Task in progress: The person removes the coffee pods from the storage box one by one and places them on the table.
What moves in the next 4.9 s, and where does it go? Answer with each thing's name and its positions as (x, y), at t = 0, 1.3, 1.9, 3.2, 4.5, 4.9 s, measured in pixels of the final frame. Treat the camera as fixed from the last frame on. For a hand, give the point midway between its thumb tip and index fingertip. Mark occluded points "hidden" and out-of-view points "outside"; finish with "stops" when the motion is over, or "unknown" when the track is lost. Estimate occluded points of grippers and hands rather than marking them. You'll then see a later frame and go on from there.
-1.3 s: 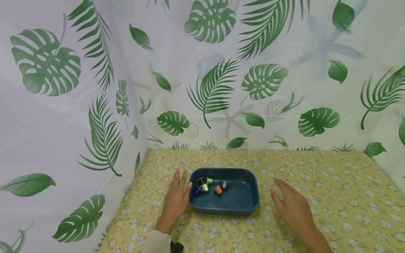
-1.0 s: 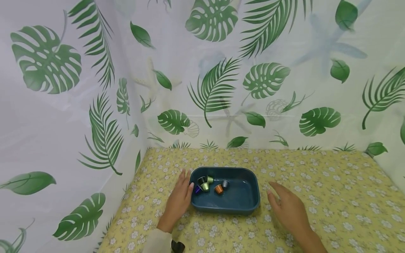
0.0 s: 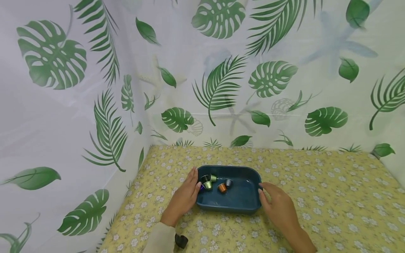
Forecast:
right hand: (260, 182) (245, 179) (238, 179) (233, 178) stops

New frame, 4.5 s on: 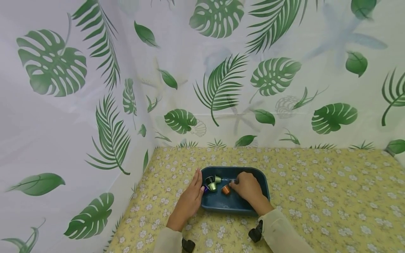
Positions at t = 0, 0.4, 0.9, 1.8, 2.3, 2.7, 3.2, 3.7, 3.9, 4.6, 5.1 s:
silver-gray coffee pod: (232, 182) (233, 183) (234, 183) (234, 181) (236, 180) (238, 181) (240, 181) (247, 183) (249, 183) (255, 184) (262, 183)
right hand: (237, 181) (238, 181) (238, 180) (237, 177) (239, 177) (241, 177) (243, 178) (249, 179) (251, 180) (258, 180) (264, 179)

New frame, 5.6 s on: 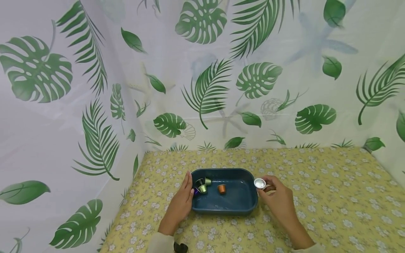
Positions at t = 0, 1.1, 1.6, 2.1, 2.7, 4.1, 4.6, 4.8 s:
silver-gray coffee pod: (259, 184) (265, 191) (265, 193) stops
right hand: (260, 179) (265, 186) (265, 187) (266, 190) (266, 191) (269, 183) (258, 181) (254, 181)

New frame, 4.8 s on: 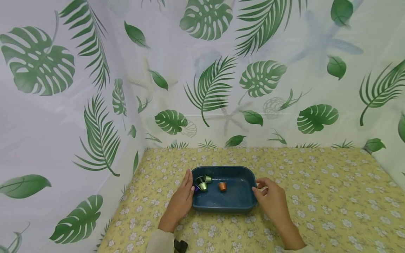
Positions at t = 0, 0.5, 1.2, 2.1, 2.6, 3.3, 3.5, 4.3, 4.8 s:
right hand: (255, 179) (245, 177) (234, 176) (229, 177) (228, 179) stops

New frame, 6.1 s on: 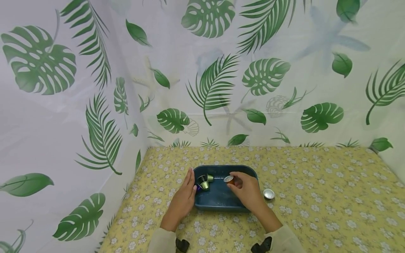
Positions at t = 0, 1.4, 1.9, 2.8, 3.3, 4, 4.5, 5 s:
orange coffee pod: (229, 180) (244, 185) (250, 189) (260, 192) (267, 193) (276, 194) (281, 194) (283, 195)
right hand: (232, 175) (245, 181) (252, 184) (261, 186) (268, 187) (275, 187) (280, 187) (282, 188)

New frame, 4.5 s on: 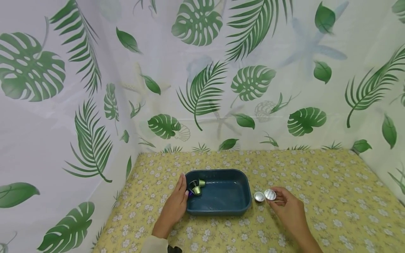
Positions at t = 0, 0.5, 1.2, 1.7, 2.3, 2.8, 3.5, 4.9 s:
right hand: (269, 189) (272, 190) (271, 191) (271, 192) (272, 192) (273, 193) (275, 189) (240, 180)

